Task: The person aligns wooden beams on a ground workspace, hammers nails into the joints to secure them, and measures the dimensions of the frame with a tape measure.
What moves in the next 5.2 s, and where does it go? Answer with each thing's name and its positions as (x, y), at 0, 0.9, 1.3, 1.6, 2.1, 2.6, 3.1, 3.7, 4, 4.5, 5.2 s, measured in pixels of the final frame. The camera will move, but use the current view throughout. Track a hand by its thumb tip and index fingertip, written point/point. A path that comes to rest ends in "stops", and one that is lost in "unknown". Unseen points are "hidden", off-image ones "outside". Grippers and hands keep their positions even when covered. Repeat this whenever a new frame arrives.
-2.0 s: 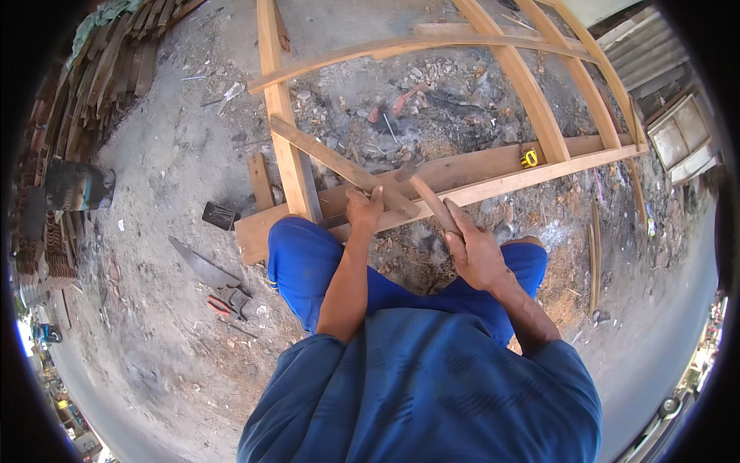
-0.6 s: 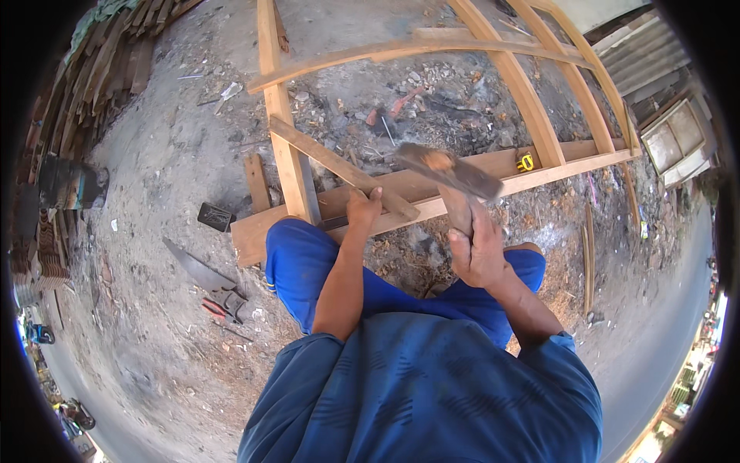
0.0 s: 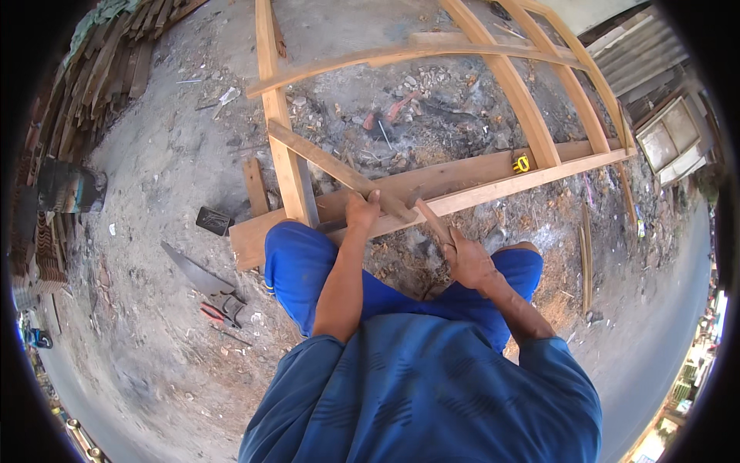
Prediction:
wooden-handled hammer: (430, 219) (453, 226) (443, 237) (463, 198) (458, 200) (424, 225) (481, 176) (528, 162) (516, 157) (467, 166) (401, 263)
yellow tape measure: (520, 163) (520, 163) (520, 163) (520, 163) (520, 163) (520, 163) (520, 163) (520, 163) (521, 166) (462, 171) (433, 249)
left hand: (379, 194)/(362, 197) (380, 195)/(364, 200) (375, 196)/(362, 199) (406, 200)/(388, 173) (414, 219)/(419, 202) (366, 193)/(357, 170) (414, 209)/(401, 195) (425, 207)/(413, 197) (423, 205)/(413, 196) (425, 202)/(416, 194) (349, 219)/(340, 210)
right hand: (449, 249)/(451, 223) (442, 249)/(451, 232) (443, 254)/(452, 237) (451, 226)/(455, 224) (460, 220)/(463, 202) (431, 240)/(438, 231) (472, 184)/(476, 184) (528, 166)/(518, 151) (514, 164)/(505, 145) (453, 178)/(458, 174) (400, 269)/(397, 261)

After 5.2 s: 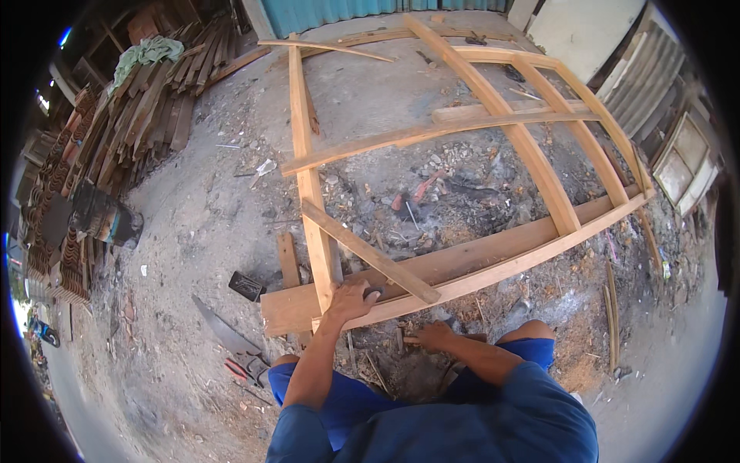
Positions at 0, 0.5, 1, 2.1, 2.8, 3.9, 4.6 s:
wooden-handled hammer: (425, 339) (411, 342) (415, 352) (388, 354) (399, 362) stops
yellow tape measure: (451, 328) (436, 364) (416, 367) hidden (412, 312) (470, 267) (461, 278)
metal try square: (340, 275) (287, 322) (302, 369) (323, 384) stops
left hand: (376, 298)/(368, 289) (233, 291)/(235, 295) (262, 385)/(270, 394) (334, 363)/(339, 363) (390, 288)/(380, 266) (420, 263)/(421, 257) (449, 261)/(442, 257)
right hand: (425, 344)/(422, 336) (428, 370)/(407, 336) (432, 372)/(413, 359) (398, 373)/(388, 350) (391, 291)/(386, 245) (443, 281)/(430, 248) (452, 276)/(451, 245)

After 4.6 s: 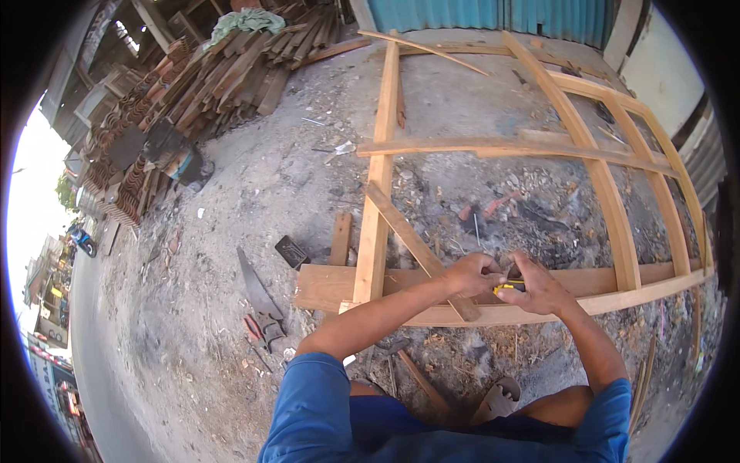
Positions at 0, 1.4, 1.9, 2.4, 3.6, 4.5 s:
yellow tape measure: (504, 287) (521, 298) (604, 284) (651, 285) (649, 289) (580, 296)
left hand: (503, 280)/(497, 276) (433, 302)/(431, 299) (409, 304)/(404, 306) (397, 302)/(395, 302) (386, 305)/(383, 304) (429, 305)/(429, 306)
right hand: (500, 296)/(510, 263) (521, 301)/(512, 293) (603, 291)/(598, 280) (645, 294)/(643, 280) (645, 296)/(643, 280) (587, 307)/(578, 294)

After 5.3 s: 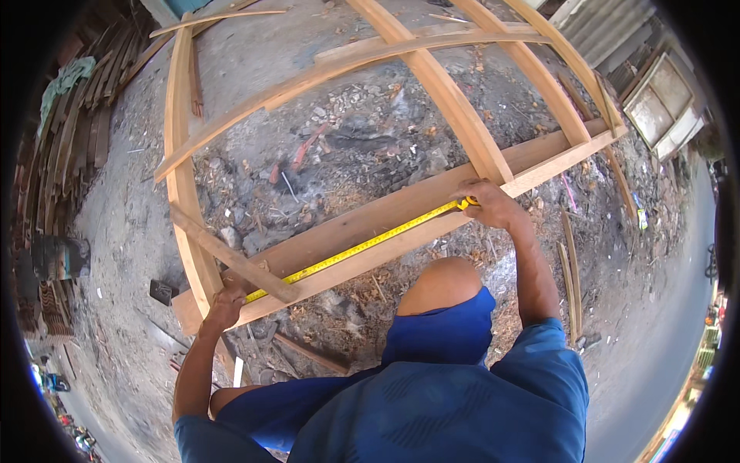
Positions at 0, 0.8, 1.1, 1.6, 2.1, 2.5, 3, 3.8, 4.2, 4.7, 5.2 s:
wooden-handled hammer: (303, 351) (303, 351) (303, 351) (303, 351) (303, 351) (303, 351) (303, 351) (305, 336) (310, 331) stops
yellow tape measure: (468, 203) (516, 181) (516, 182) (505, 180) (421, 170) (337, 363) hidden hidden hidden hidden hidden
metal try square: (238, 372) (238, 372) (238, 372) (238, 372) (238, 372) (238, 372) (201, 401) (183, 366) (165, 344) (153, 321) (176, 362)
hand saw: (169, 340) (169, 340) (169, 340) (169, 340) (169, 340) (169, 340) (169, 340) (169, 340) (156, 320) (147, 296) (147, 296)
left hand: (243, 301)/(243, 299) (223, 307)/(230, 299) (225, 307)/(231, 300) (236, 303)/(236, 293) (265, 362)/(267, 377) (247, 374)/(231, 372) (213, 401)/(216, 404) (193, 364)/(195, 373) (179, 341)/(184, 346) (168, 324)/(169, 331) (191, 364)/(194, 370)
right hand: (470, 211)/(457, 195) (527, 188)/(516, 174) (526, 189)/(515, 174) (516, 183)/(501, 172) (425, 167)/(405, 156) (336, 374)/(333, 363) (323, 357)/(315, 336) (329, 341)/(327, 327) (336, 337)/(334, 322) (337, 336)/(337, 318) (329, 335)/(336, 313)

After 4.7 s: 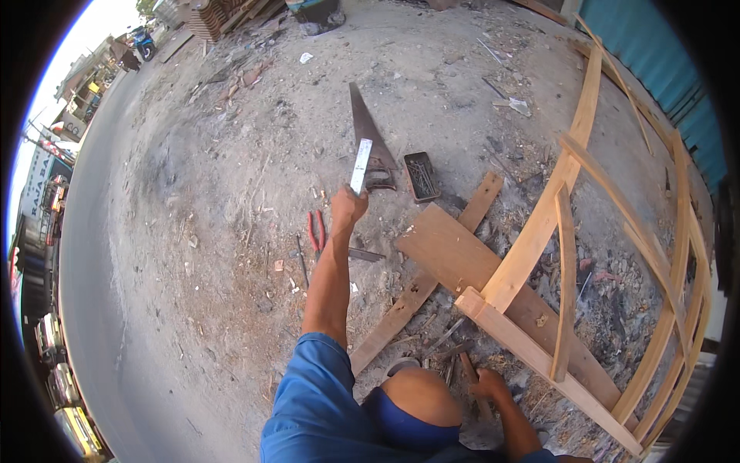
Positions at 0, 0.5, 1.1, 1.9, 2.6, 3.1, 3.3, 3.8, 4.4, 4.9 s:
wooden-handled hammer: (468, 368) (468, 363) (472, 367) (467, 368) (474, 391) hidden hidden hidden hidden hidden
metal try square: (360, 171) (314, 227) (330, 209) (430, 180) (342, 293) hidden hidden hidden hidden hidden
black nail tray: (421, 176) (421, 176) (421, 176) (423, 179) (328, 278) outside outside outside outside hidden
red-handled pliers: (317, 234) (316, 228) (340, 220) (336, 176) stops
left hand: (364, 193)/(350, 193) (323, 241)/(312, 244) (342, 220)/(340, 231) (408, 195)/(399, 193) (298, 308)/(299, 316) outside outside outside outside outside
right hand: (469, 390)/(477, 376) (466, 383)/(482, 373) (467, 383)/(483, 372) (465, 382)/(470, 379) (470, 405)/(469, 401) (605, 454)/(609, 437) (615, 455)/(618, 435) outside/(622, 445) (615, 462)/(622, 437) outside/(612, 454)

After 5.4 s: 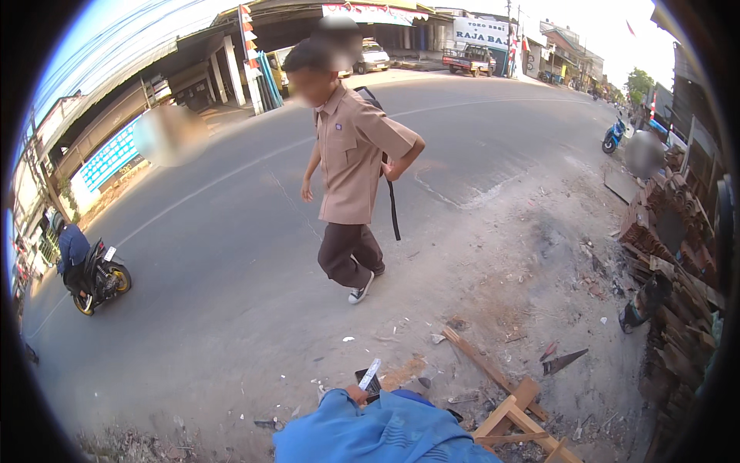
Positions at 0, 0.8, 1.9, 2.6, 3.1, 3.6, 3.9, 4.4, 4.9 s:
wooden-handled hammer: hidden (531, 353) outside outside outside outside outside outside outside
yellow tape measure: hidden (527, 376) outside outside outside outside outside outside outside
metal try square: (369, 376) (367, 384) (491, 379) (533, 385) (527, 406) (566, 425) outside outside outside
black nail tray: (369, 382) (365, 388) (481, 388) (523, 388) (518, 411) (555, 434) outside outside outside
left hand: (368, 399)/(363, 399) (367, 401)/(360, 402) (474, 386)/(468, 383) (515, 389)/(511, 386) (517, 410)/(513, 408) (551, 433)/(546, 433) outside outside outside
right hand: (461, 436)/(467, 439) (522, 362)/(522, 364) outside outside outside outside outside outside outside

